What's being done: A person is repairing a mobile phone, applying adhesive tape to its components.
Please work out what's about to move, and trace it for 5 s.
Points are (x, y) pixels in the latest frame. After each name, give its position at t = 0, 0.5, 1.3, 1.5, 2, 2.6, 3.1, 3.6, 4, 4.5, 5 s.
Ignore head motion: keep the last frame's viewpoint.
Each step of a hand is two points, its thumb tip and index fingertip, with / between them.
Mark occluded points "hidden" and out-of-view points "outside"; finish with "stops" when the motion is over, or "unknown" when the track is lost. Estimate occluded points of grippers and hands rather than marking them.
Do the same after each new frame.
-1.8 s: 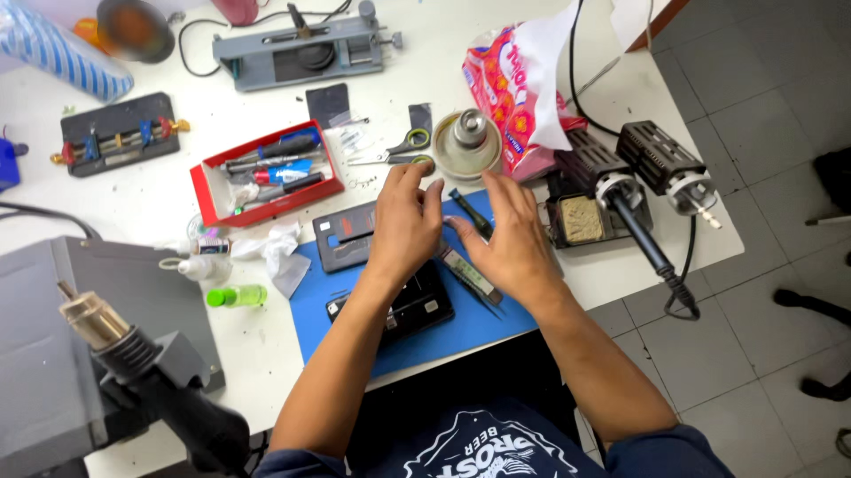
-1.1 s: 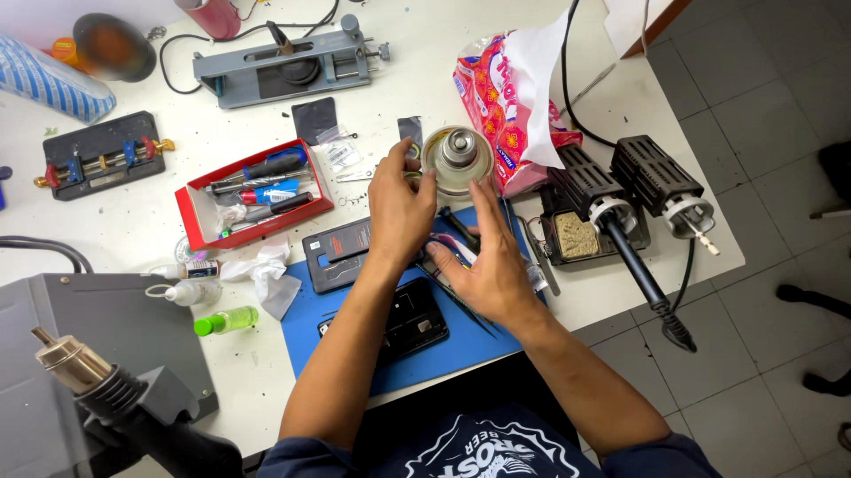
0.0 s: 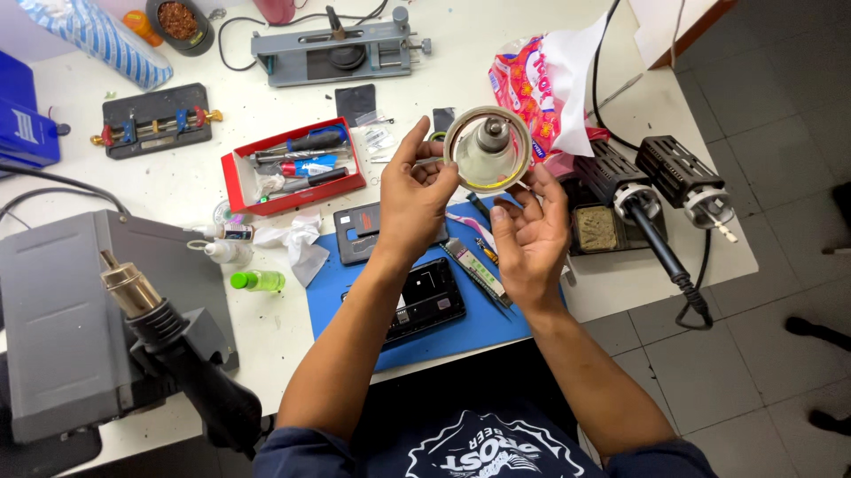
roll of white adhesive tape: (487, 150) (475, 161) (408, 247) (372, 261) (370, 249) (382, 260) (405, 261) (398, 270) (392, 266) (388, 267) (385, 269)
left hand: (453, 168)/(426, 121) (458, 159)/(457, 138) (389, 275)/(373, 261) (362, 268)/(355, 268) (353, 274)/(350, 274) (343, 281)/(346, 282) (351, 282)/(345, 287) (348, 270)/(356, 260) (344, 260)/(354, 255) (343, 257)/(354, 252) (351, 255)/(363, 245)
right hand: (497, 211)/(541, 166) (480, 204)/(514, 158) (434, 259)/(427, 219) (412, 262)/(435, 202) (368, 269)/(360, 264) (376, 270)/(373, 271) (396, 252)/(388, 255) (388, 256)/(383, 267) (377, 252)/(373, 263) (370, 252)/(368, 262) (363, 251)/(364, 263)

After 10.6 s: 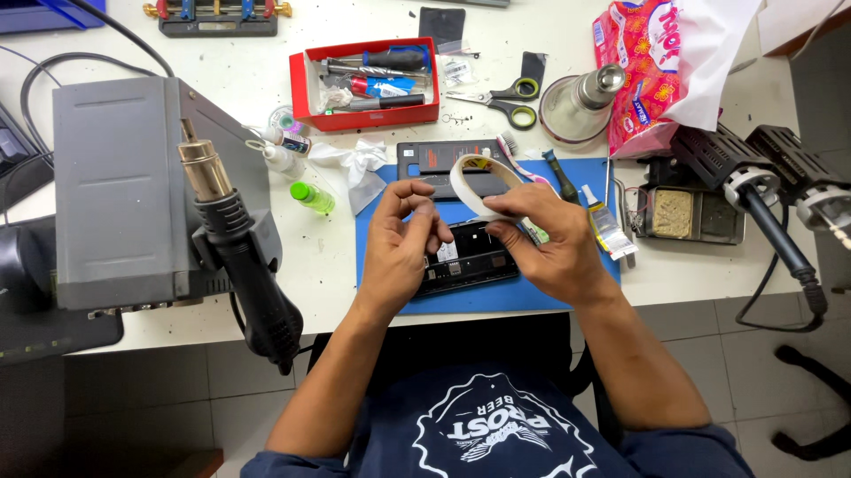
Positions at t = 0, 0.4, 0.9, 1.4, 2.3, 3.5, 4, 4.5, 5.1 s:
roll of white adhesive tape: (487, 186) (467, 193) (434, 173) (428, 178) (467, 167) (467, 172) (473, 172) (472, 170) (452, 168)
left hand: (426, 204)/(432, 192) (436, 203)/(458, 204) (445, 209)/(457, 197) (444, 209)/(466, 194) (488, 198)/(505, 180) (485, 201)/(503, 182) (491, 201)/(509, 183) (489, 199)/(507, 181) (472, 197)/(490, 178)
right hand: (488, 223)/(483, 202) (470, 230)/(468, 221) (489, 219)/(491, 206) (474, 225)/(476, 225) (555, 230)/(545, 225) (526, 255)/(523, 252) (554, 235)/(545, 223) (552, 240)/(537, 227) (528, 241)/(527, 234)

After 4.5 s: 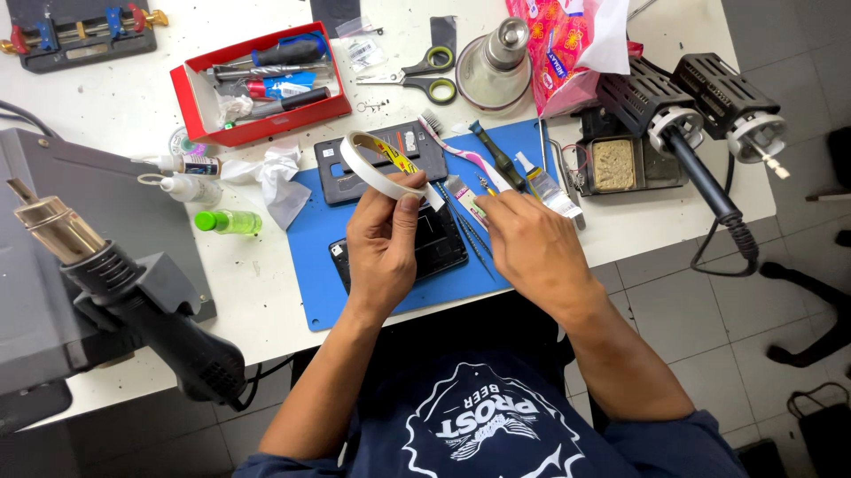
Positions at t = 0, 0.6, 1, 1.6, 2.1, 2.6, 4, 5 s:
roll of white adhesive tape: (383, 166) (360, 167) (355, 170) (355, 125) (340, 117) (304, 152) (265, 178) (281, 183)
scissors with black and green handles: (415, 77) (415, 77) (415, 77) (415, 77) (416, 80) (424, 165) (412, 198) (379, 223)
left hand: (406, 193)/(424, 170) (388, 195)/(405, 170) (384, 197)/(398, 172) (383, 148)/(395, 119) (375, 140)/(382, 109) (344, 183)/(350, 150) (316, 188)/(305, 155) (340, 192)/(319, 157)
right hand: (492, 220)/(475, 208) (470, 224)/(469, 217) (448, 208)/(447, 202) (446, 125)/(433, 106) (443, 120)/(430, 99) (452, 194)/(436, 178) (422, 224)/(412, 186) (373, 266)/(358, 231)

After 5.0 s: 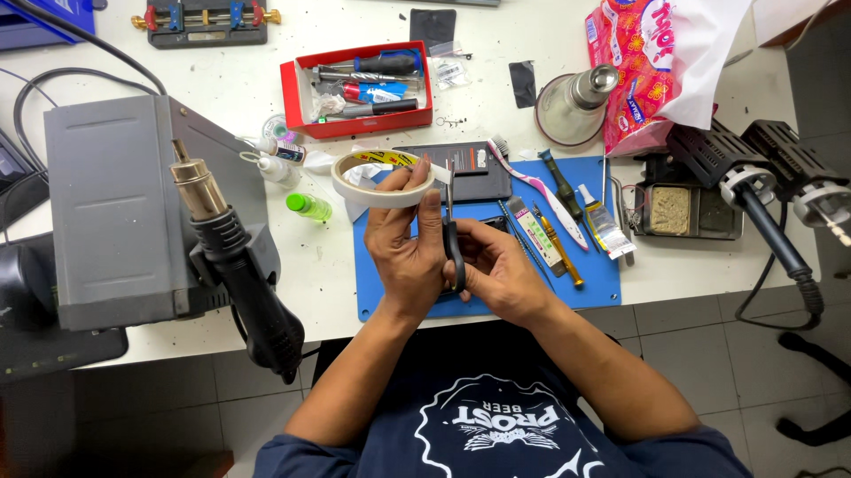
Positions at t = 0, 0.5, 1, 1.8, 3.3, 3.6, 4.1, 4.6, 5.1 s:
roll of white adhesive tape: (382, 178) (383, 181) (385, 184) (389, 181) (397, 172) (399, 170) (401, 167) (406, 163) (412, 165)
scissors with black and green handles: (451, 228) (452, 229) (454, 233) (455, 233) (479, 218) (465, 229) (460, 228) (465, 228) (468, 230)
left hand: (432, 194)/(419, 160) (432, 197)/(419, 164) (435, 199)/(422, 168) (439, 196)/(426, 163) (449, 193)/(436, 167) (444, 188)/(433, 166) (445, 191)/(438, 166) stops
right hand: (443, 266)/(430, 232) (441, 268)/(430, 235) (443, 273)/(432, 240) (446, 273)/(434, 240) (474, 253)/(462, 223) (458, 270)/(455, 230) (458, 264)/(453, 223) (462, 262)/(456, 226) (463, 266)/(461, 233)

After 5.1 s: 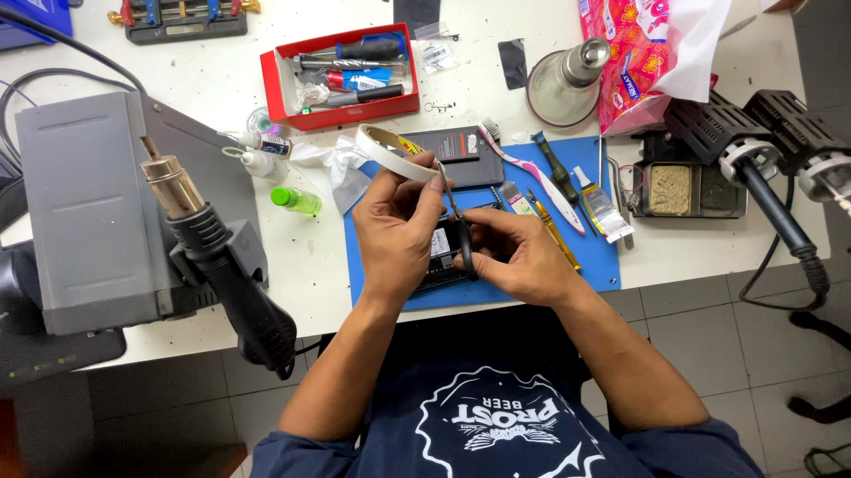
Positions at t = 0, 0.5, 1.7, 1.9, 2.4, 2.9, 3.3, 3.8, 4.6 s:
roll of white adhesive tape: (396, 154) (405, 157) (446, 141) stops
scissors with black and green handles: (459, 219) (479, 202) (488, 185) (483, 192) (491, 193) (494, 208) (530, 185) (549, 182) hidden
left hand: (438, 183)/(429, 156) (432, 182)/(436, 160) (443, 156)/(440, 151) (440, 168)/(445, 164) (448, 181)/(451, 188) (451, 181)/(458, 186) (448, 172)/(457, 181) (469, 177)/(472, 189) (463, 206)/(471, 193)
right hand: (455, 257)/(451, 223) (484, 244)/(479, 204) (492, 216)/(498, 172) (498, 212)/(495, 171) (507, 219)/(504, 175) (517, 235)/(513, 189) (543, 220)/(552, 186) (560, 211)/(566, 188) (489, 196)/(486, 203)

